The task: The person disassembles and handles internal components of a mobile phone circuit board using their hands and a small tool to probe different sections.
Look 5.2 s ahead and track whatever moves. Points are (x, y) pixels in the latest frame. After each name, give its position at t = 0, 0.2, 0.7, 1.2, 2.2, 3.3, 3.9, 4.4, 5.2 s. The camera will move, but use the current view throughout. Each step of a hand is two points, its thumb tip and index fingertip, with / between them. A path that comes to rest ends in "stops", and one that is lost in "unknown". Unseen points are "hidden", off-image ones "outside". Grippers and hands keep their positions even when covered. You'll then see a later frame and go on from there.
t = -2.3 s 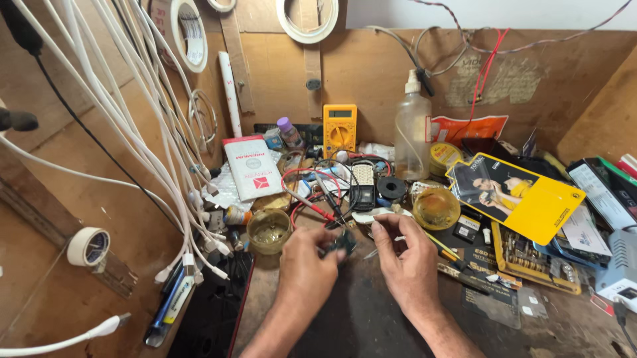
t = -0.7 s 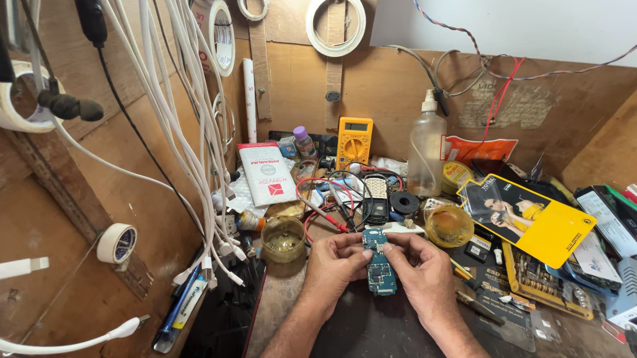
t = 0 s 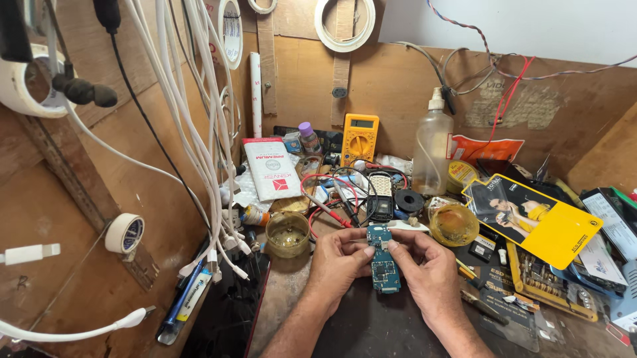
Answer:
blue-green phone circuit board: (383, 259) (382, 258) (383, 257) (381, 253) (377, 246) (377, 247) (377, 246) (377, 244) (373, 237)
left hand: (373, 249)/(374, 233) (373, 249)/(374, 232) (373, 248)/(373, 231) (369, 244)/(368, 226) (366, 243)/(365, 225) (365, 240)/(366, 228) (367, 241)/(364, 222) (368, 242)/(363, 218) (361, 235)/(358, 214)

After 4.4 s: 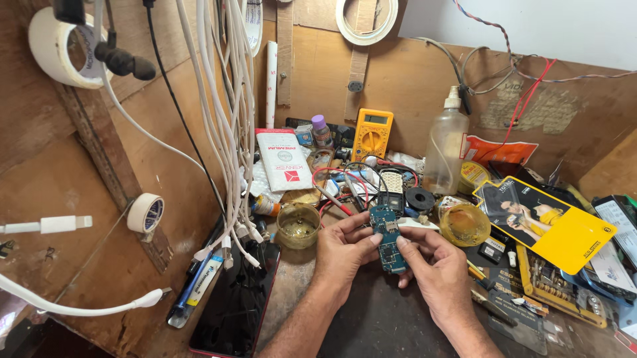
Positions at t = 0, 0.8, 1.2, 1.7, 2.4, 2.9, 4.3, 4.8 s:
blue-green phone circuit board: (388, 240) (384, 232) (384, 232) (387, 231) (394, 224) (399, 229) stops
left hand: (379, 238)/(374, 213) (373, 230)/(370, 209) (373, 228)/(369, 210) (375, 234)/(373, 214) (378, 242)/(381, 220) (381, 239)/(386, 222) (384, 239)/(387, 230) (383, 240)/(385, 230)
right hand: (401, 243)/(397, 232) (401, 241)/(394, 235) (399, 242)/(392, 240) (404, 241)/(396, 239) (407, 242)/(401, 235) (415, 235)/(409, 228) (412, 239)/(407, 233) (411, 239)/(405, 232)

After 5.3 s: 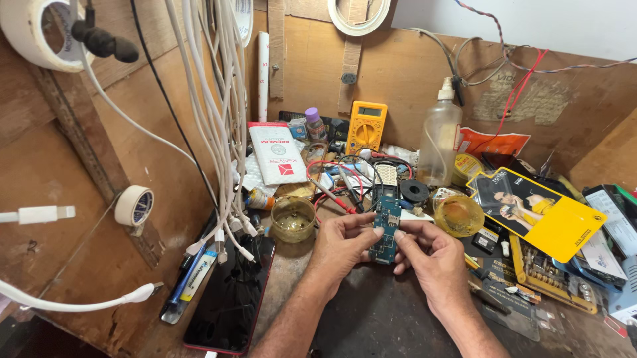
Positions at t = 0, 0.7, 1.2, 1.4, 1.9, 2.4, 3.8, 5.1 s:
blue-green phone circuit board: (386, 231) (381, 235) (381, 235) (381, 235) (381, 236) (381, 236) (381, 236) (372, 258)
left hand: (379, 232)/(377, 217) (377, 237)/(375, 216) (376, 236)/(374, 217) (377, 236)/(375, 216) (377, 236)/(377, 216) (377, 236)/(376, 217) (377, 235)/(376, 221) (371, 272)/(363, 241)
right hand: (398, 235)/(394, 229) (395, 238)/(388, 231) (395, 237)/(388, 230) (395, 238)/(389, 230) (394, 238)/(388, 230) (395, 238)/(389, 230) (394, 237)/(389, 230) (444, 228)/(441, 224)

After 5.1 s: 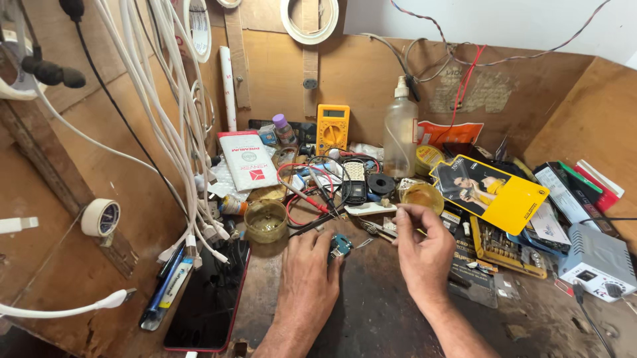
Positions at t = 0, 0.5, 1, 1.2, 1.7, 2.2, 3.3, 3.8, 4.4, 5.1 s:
blue-green phone circuit board: (338, 247) (335, 247) (335, 246) (335, 245) (336, 236) stops
thin metal probe tool: hidden hidden hidden hidden (360, 211) (344, 224) (344, 236) (344, 236) (341, 237) hidden
white cleaning brush: (369, 209) (369, 209) (369, 209) (362, 211) (349, 210) (349, 210) (349, 210) (349, 210) (349, 210) (365, 207)
left hand: (339, 260)/(329, 232) (338, 260)/(324, 224) (336, 260)/(323, 224) (336, 258)/(320, 222) (341, 247)/(316, 209) (334, 246)/(313, 212) (335, 245)/(314, 212) (336, 246)/(314, 213) (335, 245)/(312, 213) (335, 246)/(309, 213)
right hand: (400, 212)/(398, 209) (376, 231)/(378, 223) (379, 230)/(384, 226) (387, 223)/(385, 207) (358, 221)/(363, 217) (352, 231)/(354, 227) (350, 237)/(354, 233) (348, 238)/(353, 234) (344, 239)/(349, 235) (365, 220)/(371, 219)

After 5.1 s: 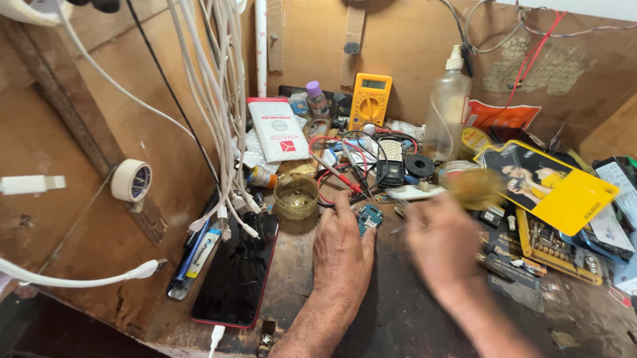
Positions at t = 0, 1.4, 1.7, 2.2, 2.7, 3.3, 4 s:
thin metal probe tool: hidden (375, 220) (377, 220) (379, 223) (378, 221) (377, 215) (400, 194)
white cleaning brush: (414, 193) (433, 191) stops
left hand: (370, 231)/(345, 193) (367, 232)/(347, 195) (368, 231)/(346, 193) (366, 233)/(347, 195) (362, 234)/(349, 200) (361, 233)/(349, 202) (373, 219)/(364, 195)
right hand: (406, 206)/(413, 205) (382, 223)/(383, 217) (383, 223)/(384, 216) (387, 228)/(388, 219) (385, 225)/(389, 219) (385, 222)/(388, 216) (408, 203)/(408, 206)

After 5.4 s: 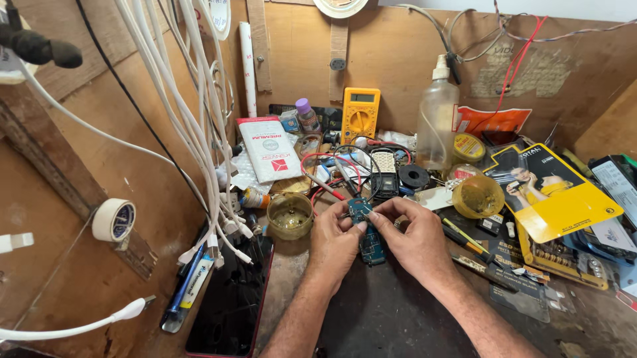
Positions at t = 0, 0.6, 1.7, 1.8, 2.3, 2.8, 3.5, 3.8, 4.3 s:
thin metal probe tool: (367, 210) (367, 212) hidden hidden hidden hidden (382, 208) (379, 211) (377, 213)
right hand: (373, 216)/(377, 215) (373, 217)/(378, 216) (369, 219)/(380, 222) (369, 221)/(380, 222) (370, 221)/(382, 223) (436, 198)/(439, 187) (386, 212)/(392, 215) (382, 215)/(390, 217) (379, 217)/(388, 219)

